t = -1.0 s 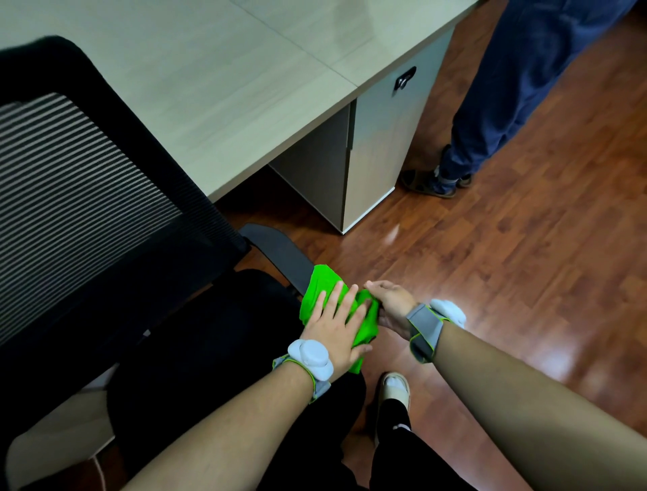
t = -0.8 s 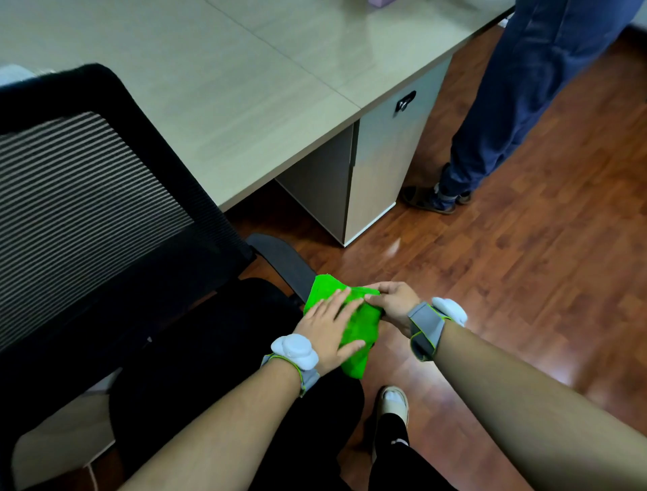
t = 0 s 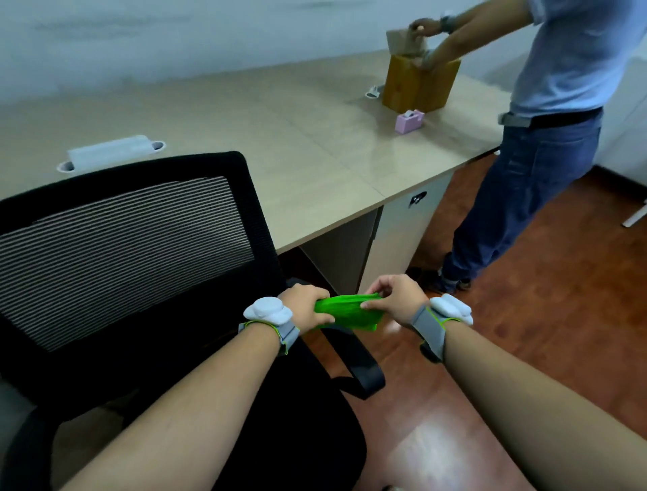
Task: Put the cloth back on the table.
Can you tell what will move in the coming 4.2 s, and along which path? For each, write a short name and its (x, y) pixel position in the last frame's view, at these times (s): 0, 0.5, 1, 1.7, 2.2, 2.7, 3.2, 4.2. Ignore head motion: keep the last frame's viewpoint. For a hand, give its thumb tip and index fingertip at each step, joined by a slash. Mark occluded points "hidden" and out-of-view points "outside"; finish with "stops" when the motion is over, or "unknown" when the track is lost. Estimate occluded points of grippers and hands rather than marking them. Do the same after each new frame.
green cloth: (350, 311) (327, 326) (227, 359) outside outside outside outside outside
left hand: (331, 317)/(324, 308) (300, 319)/(292, 315) (151, 356)/(155, 353) outside outside outside outside outside
right hand: (360, 307)/(367, 300) (358, 298)/(362, 297) (265, 303)/(265, 304) outside outside outside outside outside

